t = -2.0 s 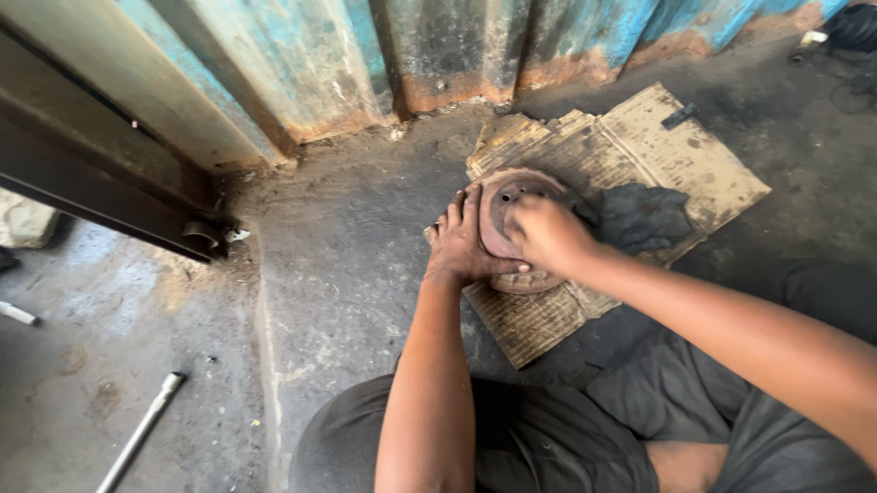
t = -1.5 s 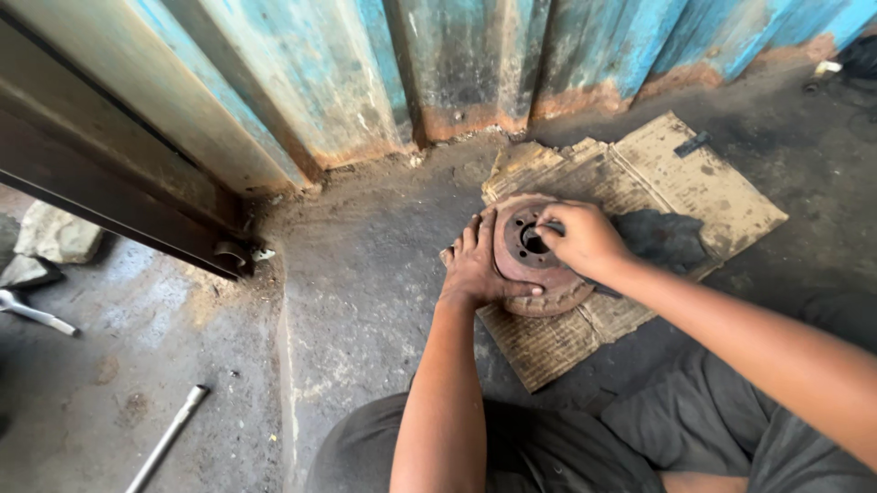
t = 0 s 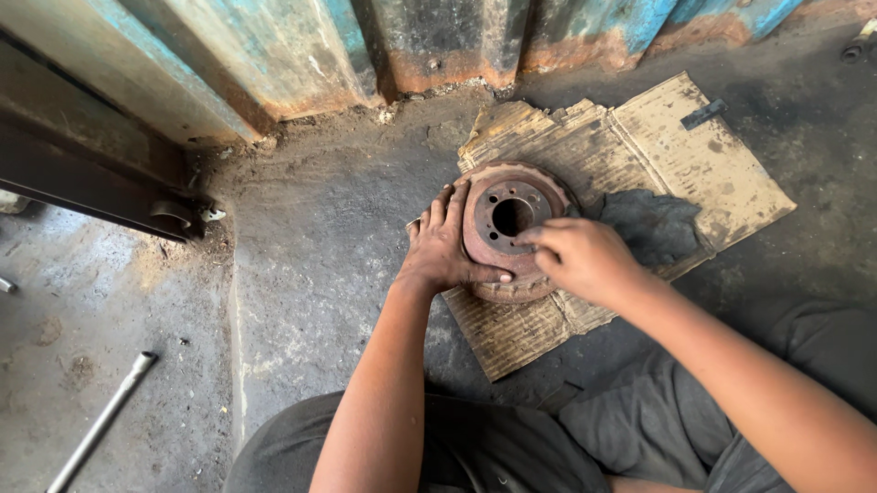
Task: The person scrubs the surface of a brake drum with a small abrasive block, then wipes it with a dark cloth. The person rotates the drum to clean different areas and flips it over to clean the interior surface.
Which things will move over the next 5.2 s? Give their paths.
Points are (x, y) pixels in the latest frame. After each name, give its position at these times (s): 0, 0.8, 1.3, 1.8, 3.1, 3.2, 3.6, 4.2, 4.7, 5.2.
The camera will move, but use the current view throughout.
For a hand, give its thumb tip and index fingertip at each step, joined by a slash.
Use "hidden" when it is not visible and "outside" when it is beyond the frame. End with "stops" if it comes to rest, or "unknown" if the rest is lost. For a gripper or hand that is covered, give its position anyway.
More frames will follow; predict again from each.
right hand: (537, 248)/(523, 240) (533, 261)/(519, 242) (531, 256)/(517, 238) (530, 226)/(521, 215) (529, 247)/(517, 236) (530, 246)/(513, 237) (515, 246)/(523, 226) (511, 247)/(515, 235) (517, 248)/(518, 235) (539, 244)/(526, 235)

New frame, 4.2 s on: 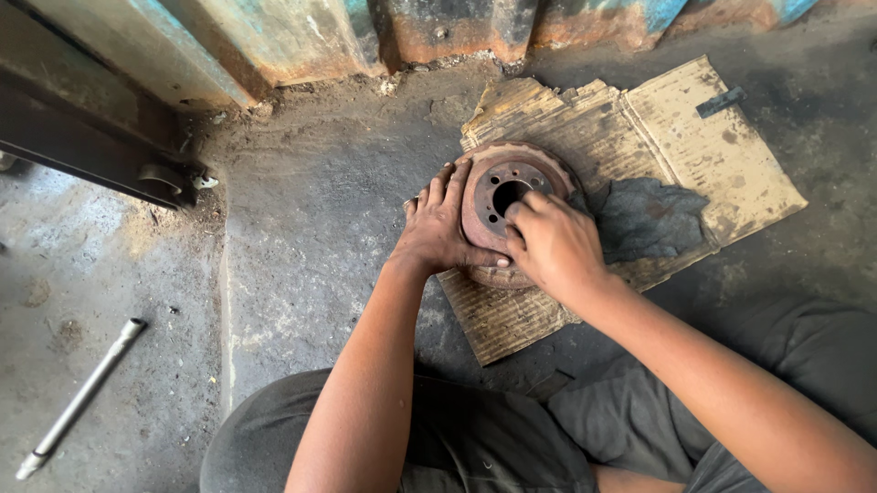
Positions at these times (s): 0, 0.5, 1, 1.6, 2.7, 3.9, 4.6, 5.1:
right hand: (511, 232)/(515, 219) (517, 234)/(519, 220) (540, 230)/(527, 220) (520, 230)/(517, 218) (518, 238)/(524, 220) (539, 219)/(534, 202) (543, 230)/(542, 225) (543, 219)/(535, 215)

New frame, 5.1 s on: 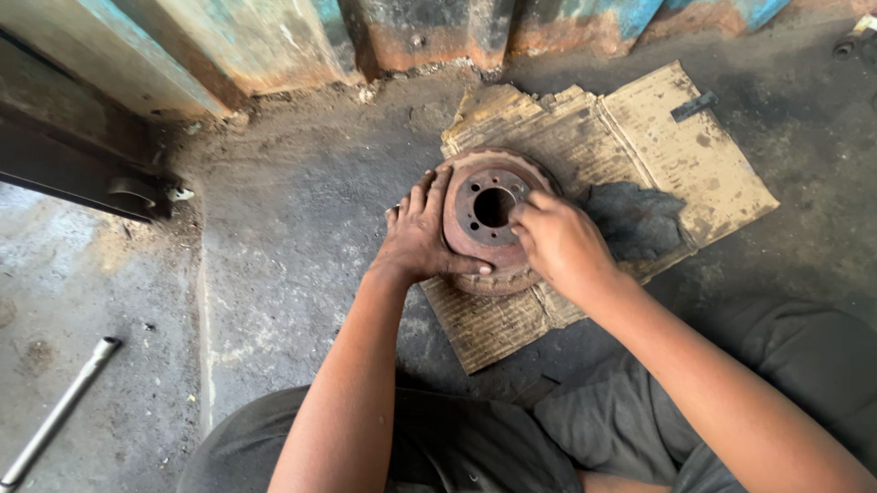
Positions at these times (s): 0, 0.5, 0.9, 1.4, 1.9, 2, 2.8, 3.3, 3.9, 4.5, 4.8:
dark grey cloth: (636, 219) (636, 219) (636, 219) (636, 219) (589, 230) (592, 232) (640, 222) stops
right hand: (526, 226)/(518, 223) (523, 237)/(522, 227) (518, 235)/(521, 227) (529, 242)/(523, 222) (573, 185)/(569, 177) (574, 190)/(564, 172) (523, 196)/(524, 187) (515, 195)/(522, 191) (522, 188)/(526, 178) (523, 198)/(520, 189) (517, 194)/(518, 181)

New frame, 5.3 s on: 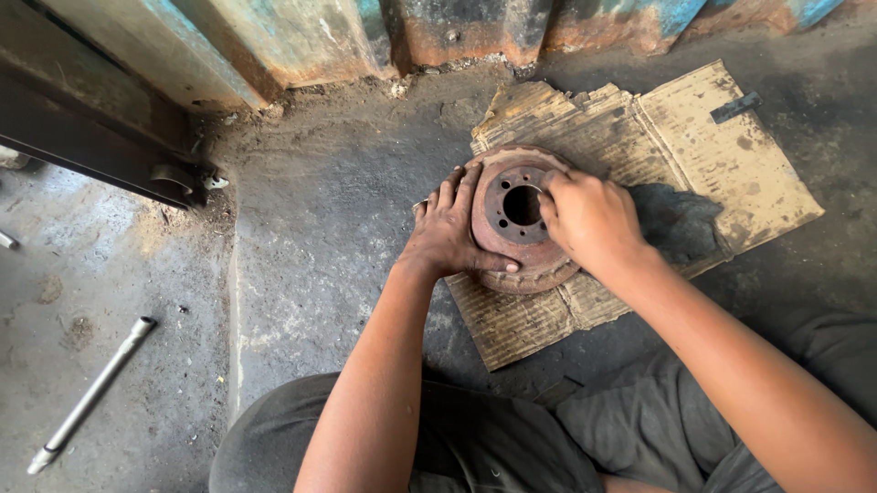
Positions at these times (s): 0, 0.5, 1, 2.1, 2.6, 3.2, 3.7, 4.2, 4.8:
rusty brake drum: (526, 219) (527, 218) (526, 218) (522, 215) (524, 215) (508, 213) (521, 213) (519, 214) (523, 221)
dark grey cloth: (674, 222) (678, 223) (676, 219) (657, 220) (661, 218) (654, 219) (672, 215) (672, 214) (677, 226)
left hand: (512, 278)/(473, 163) (514, 278)/(475, 159) (512, 278)/(474, 160) (510, 275)/(472, 160) (514, 277)/(473, 160) (522, 237)/(520, 185) (524, 275)/(519, 161) (526, 276)/(518, 170) (524, 285)/(518, 175)
right hand: (547, 202)/(555, 193) (551, 183)/(552, 168) (549, 191)/(548, 171) (535, 171)/(534, 165) (542, 188)/(546, 180) (549, 188)/(547, 174) (553, 182)/(551, 168) (546, 184)/(549, 174) (551, 184)/(548, 179)

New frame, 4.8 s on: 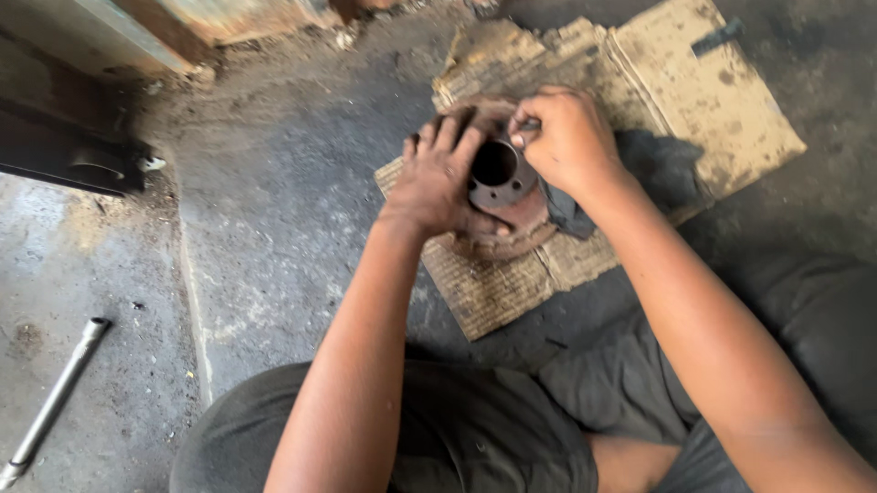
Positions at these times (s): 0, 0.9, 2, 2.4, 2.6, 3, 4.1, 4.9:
dark grey cloth: (652, 170) (642, 167) (651, 163) (646, 167) (644, 162) (641, 168) (650, 170) (606, 161)
left hand: (497, 245)/(484, 125) (494, 236)/(479, 123) (496, 237)/(481, 122) (495, 239)/(482, 123) (495, 242)/(483, 124) (492, 237)/(475, 97) (500, 242)/(483, 103) (495, 232)/(468, 86)
right hand: (519, 132)/(516, 127) (508, 137)/(518, 125) (521, 152)/(517, 139) (516, 146)/(521, 136) (511, 151)/(516, 140) (502, 145)/(508, 128) (528, 148)/(522, 133) (542, 84)/(539, 71)

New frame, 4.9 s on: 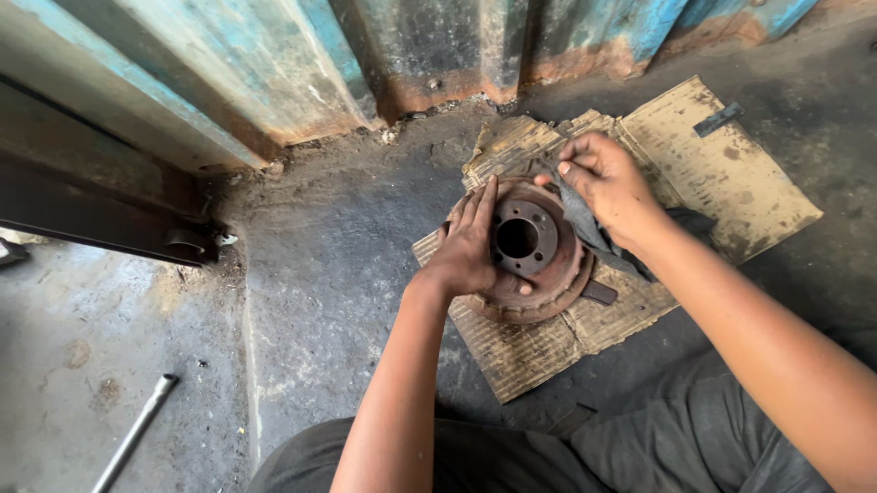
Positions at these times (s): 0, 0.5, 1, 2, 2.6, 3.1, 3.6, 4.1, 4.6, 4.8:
rusty brake drum: (521, 248) (515, 251) (517, 248) (508, 249) (532, 226) (506, 223) (481, 222) (489, 219) stops
dark grey cloth: (623, 236) (656, 237) (659, 235) (706, 205) (706, 205) (706, 205) (706, 205) (688, 224) (626, 181) (629, 169)
left hand: (521, 299)/(494, 174) (521, 289)/(487, 174) (525, 289)/(486, 176) (459, 215)/(428, 238) (429, 189)/(474, 188) (453, 218)/(447, 182) (459, 186)/(450, 155) (465, 156)/(475, 162) (477, 162)/(460, 149) (486, 169)/(462, 155)
right hand: (559, 171)/(555, 161) (517, 205)/(517, 194) (519, 199)/(518, 195) (551, 211)/(568, 190) (640, 161)/(607, 163) (571, 187)/(555, 171) (586, 302)/(585, 292) (634, 221)/(660, 192) (636, 180)/(645, 171) (621, 159)/(651, 151)

